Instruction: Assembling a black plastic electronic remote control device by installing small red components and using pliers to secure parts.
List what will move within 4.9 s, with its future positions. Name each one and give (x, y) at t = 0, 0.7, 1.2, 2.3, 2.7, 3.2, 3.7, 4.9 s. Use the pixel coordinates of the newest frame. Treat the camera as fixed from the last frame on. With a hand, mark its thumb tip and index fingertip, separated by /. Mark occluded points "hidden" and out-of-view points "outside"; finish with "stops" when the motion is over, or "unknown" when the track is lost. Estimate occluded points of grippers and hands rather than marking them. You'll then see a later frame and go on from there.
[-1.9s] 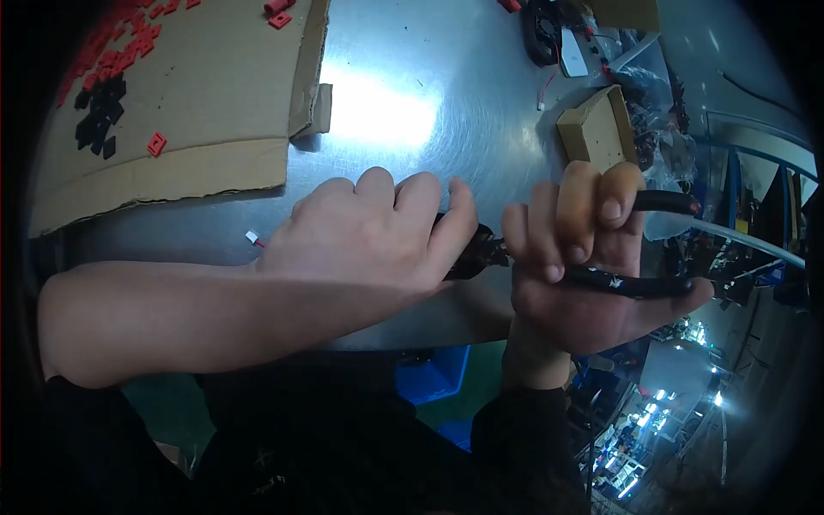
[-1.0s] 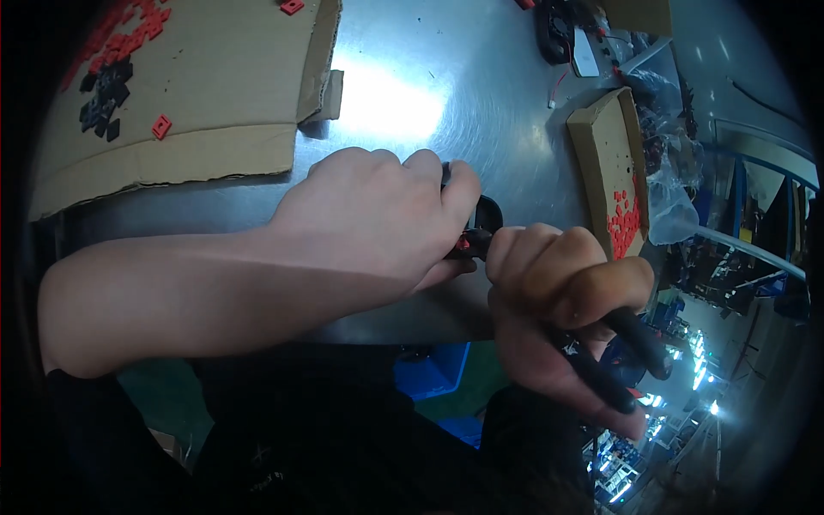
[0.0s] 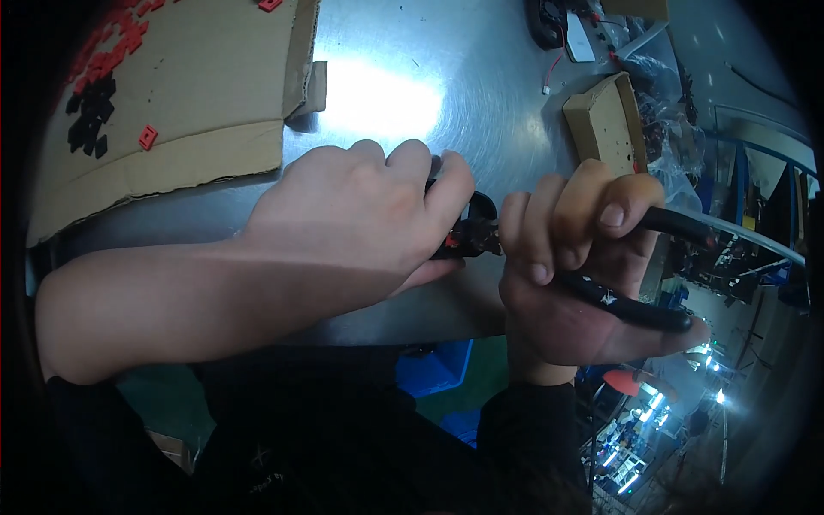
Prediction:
black oval housing with fan: (463, 219) (471, 226) (472, 231) (462, 242) (461, 252) (448, 273) (434, 273) (457, 225)
black-handled cutting pliers: (566, 251) (577, 281) (573, 274) (579, 311) (583, 327) (598, 285) (588, 295) (592, 272)
left hand: (408, 260)/(438, 169) (403, 258)/(444, 168) (400, 260)/(433, 174) (433, 268)/(430, 189) (431, 266)/(433, 188) (429, 285)/(435, 206) (423, 287)/(426, 215) (421, 264)/(432, 186)
right hand: (718, 359)/(618, 229) (708, 399)/(611, 261) (708, 395)/(613, 252) (696, 415)/(555, 303) (690, 409)/(542, 301) (712, 300)/(566, 313) (701, 316)/(562, 334) (705, 383)/(624, 272)

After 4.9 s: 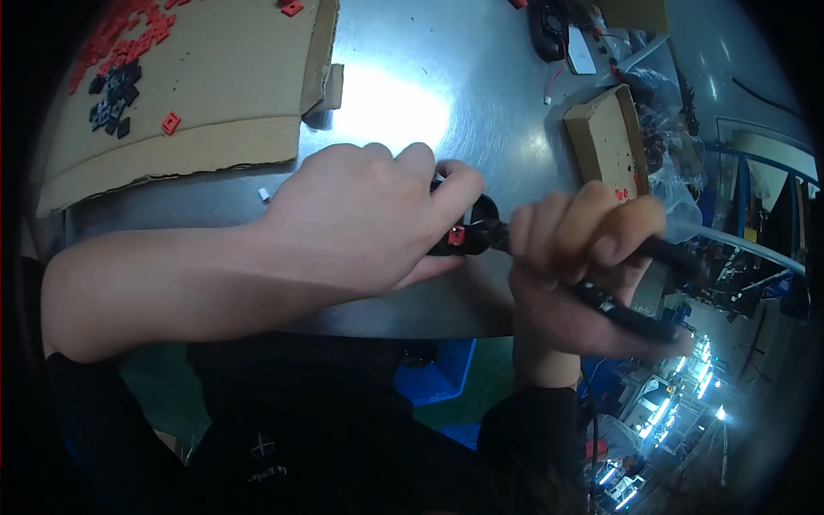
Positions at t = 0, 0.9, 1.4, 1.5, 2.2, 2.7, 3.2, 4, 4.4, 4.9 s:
black-handled cutting pliers: (586, 264) (574, 299) (572, 300) (566, 278) (577, 306) (595, 317) (586, 271) (565, 285) (554, 314) (590, 270)
left hand: (425, 262)/(438, 187) (416, 246)/(434, 174) (421, 252)/(442, 178) (419, 246)/(437, 173) (423, 249)/(436, 179) (420, 258)/(438, 191) (413, 255)/(427, 194) (411, 254)/(426, 187) (434, 256)/(433, 184) (433, 257)/(428, 185)
right hand: (701, 375)/(615, 261) (654, 433)/(586, 289) (662, 425)/(588, 298) (670, 417)/(602, 279) (644, 427)/(593, 298) (680, 382)/(567, 325) (701, 381)/(647, 263) (672, 413)/(612, 275) (602, 438)/(551, 330) (693, 389)/(647, 266)

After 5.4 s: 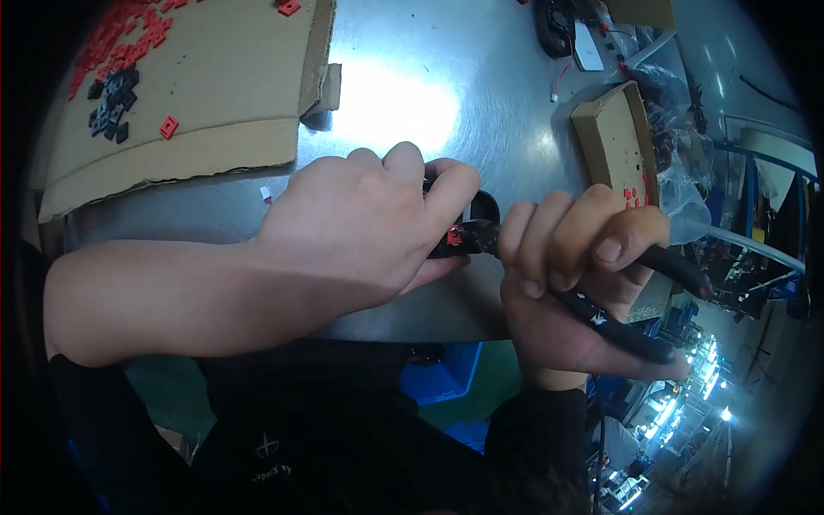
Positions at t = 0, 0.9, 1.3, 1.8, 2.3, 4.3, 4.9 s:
black oval housing with fan: (466, 221) (533, 146) (494, 118) (469, 143) (458, 147) (458, 223) (492, 182)
black-handled cutting pliers: (579, 273) (522, 195) (520, 197) (523, 185) (546, 196) (635, 253) (559, 211)
left hand: (417, 259)/(424, 188) (519, 249)/(598, 67) (471, 213)/(520, 61) (426, 181)/(534, 138) (449, 216)/(439, 100) (429, 267)/(460, 184) (419, 251)/(471, 102)
right hand: (693, 395)/(620, 253) (513, 159)/(487, 122) (493, 163)/(485, 109) (566, 129)/(514, 105) (534, 163)/(522, 113) (599, 328)/(670, 191) (548, 198)/(540, 155)

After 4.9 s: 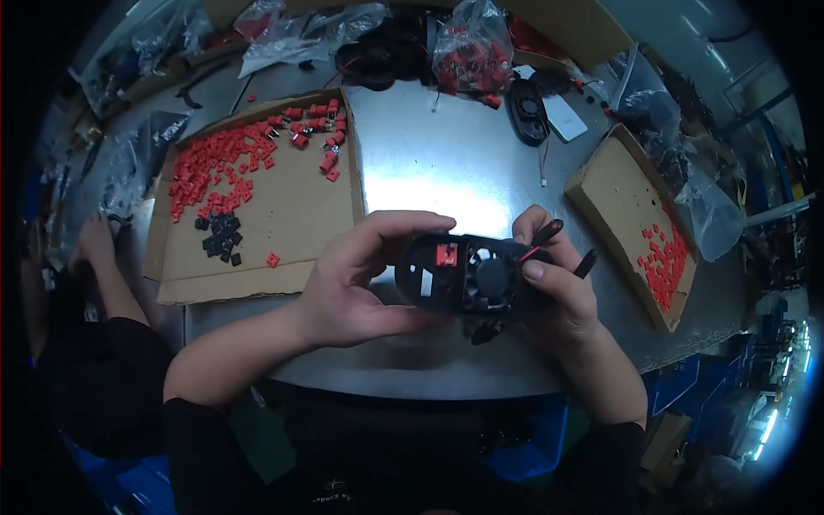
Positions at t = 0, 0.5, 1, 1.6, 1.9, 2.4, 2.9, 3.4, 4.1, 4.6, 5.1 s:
black oval housing with fan: (474, 273) (457, 296) (472, 268) (476, 348) (483, 332) (487, 305) (477, 299) (475, 306) (476, 313) (483, 300) (489, 303)
black-handled cutting pliers: (536, 278) (535, 281) (538, 276) (577, 236) (557, 259) (562, 290) (524, 323) (528, 329) (518, 341) (528, 311) (505, 302)
left hand: (436, 326)/(440, 229) (432, 303)/(431, 265) (444, 325)/(451, 210) (471, 375)/(483, 322) (470, 367)/(480, 307) (451, 340)/(477, 276) (438, 321)/(465, 264) (429, 304)/(457, 263) (449, 341)/(460, 281) (464, 328)/(468, 271) (471, 328)/(469, 281)
right hand: (520, 272)/(514, 241) (514, 287)/(509, 250) (518, 271)/(515, 240) (642, 220)/(589, 156) (659, 285)/(588, 180) (555, 403)/(586, 254) (485, 332)/(485, 265) (480, 345)/(487, 272) (482, 345)/(481, 281) (494, 338)/(489, 265) (653, 359)/(552, 260)

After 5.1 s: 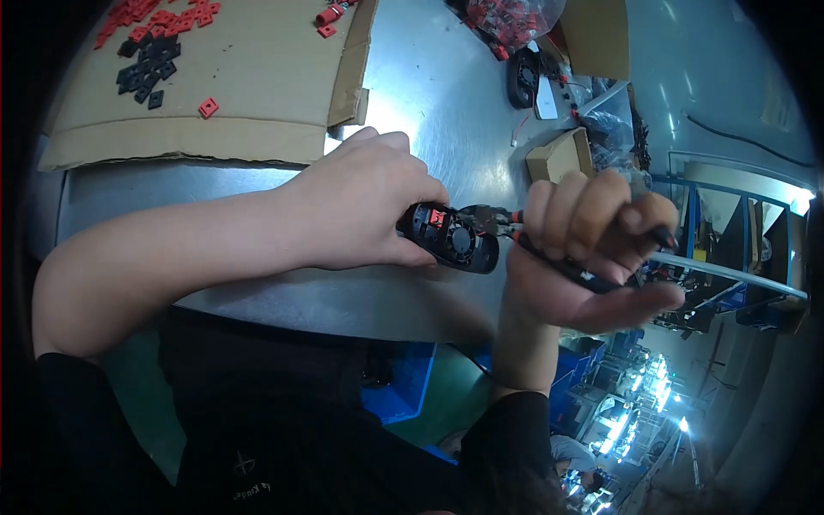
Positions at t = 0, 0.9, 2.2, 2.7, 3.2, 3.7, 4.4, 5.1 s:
black oval housing with fan: (451, 237) (455, 241) (447, 253) (445, 264) (444, 269) (447, 253) stops
black-handled cutting pliers: (547, 241) (540, 238) (528, 233) (527, 234) (529, 236) (532, 260) (519, 269) (521, 226)
left hand: (424, 259)/(432, 207) (417, 262)/(430, 215) (420, 275)/(442, 232) (422, 281)/(434, 245) (411, 283)/(433, 243) (418, 279)/(439, 224) (422, 279)/(437, 222) (426, 272)/(437, 229)
right hand: (676, 315)/(624, 220) (671, 321)/(627, 232) (626, 262)/(577, 252) (614, 246)/(573, 255) (609, 231)/(565, 281) (623, 358)/(594, 256) (577, 382)/(575, 275) (575, 275)/(543, 188)

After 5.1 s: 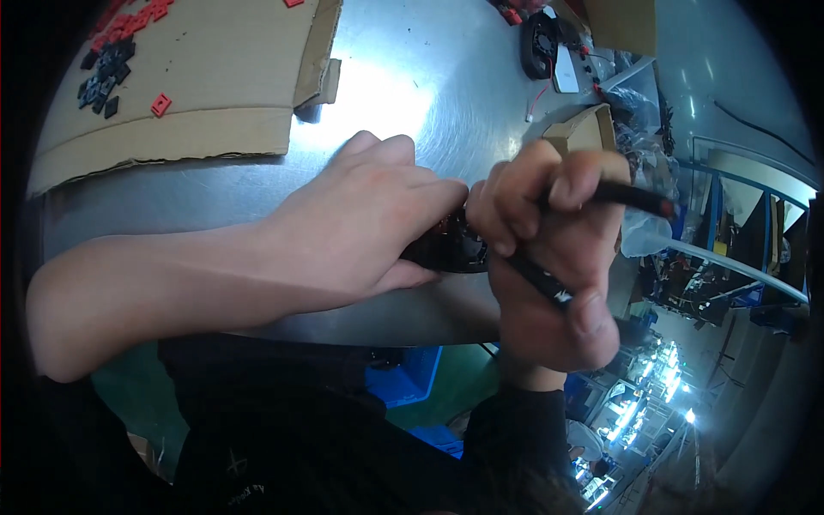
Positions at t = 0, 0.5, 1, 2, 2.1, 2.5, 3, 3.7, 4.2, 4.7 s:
black oval housing with fan: (453, 245) (458, 243) (474, 240) (463, 228) (462, 229) (455, 230) (455, 227) (446, 233) (436, 233) (435, 232)
black-handled cutting pliers: (534, 234) (507, 308) (462, 326) (537, 235) (542, 244) (533, 225) (540, 249) (541, 249) (552, 212) (547, 233)
left hand: (423, 270)/(436, 222) (414, 264)/(434, 210) (416, 266)/(428, 216) (420, 262)/(437, 197) (418, 260)/(446, 195) (423, 261)/(453, 195) (420, 255)/(447, 196) (425, 265)/(433, 199) (419, 265)/(418, 192) (410, 261)/(414, 188)
right hand: (603, 315)/(566, 181) (507, 405)/(535, 319) (405, 403)/(469, 346) (656, 283)/(601, 215) (657, 302)/(606, 224) (643, 246)/(590, 207) (635, 287)/(589, 248) (609, 297)/(585, 251) (632, 250)/(563, 180) (641, 276)/(593, 200)

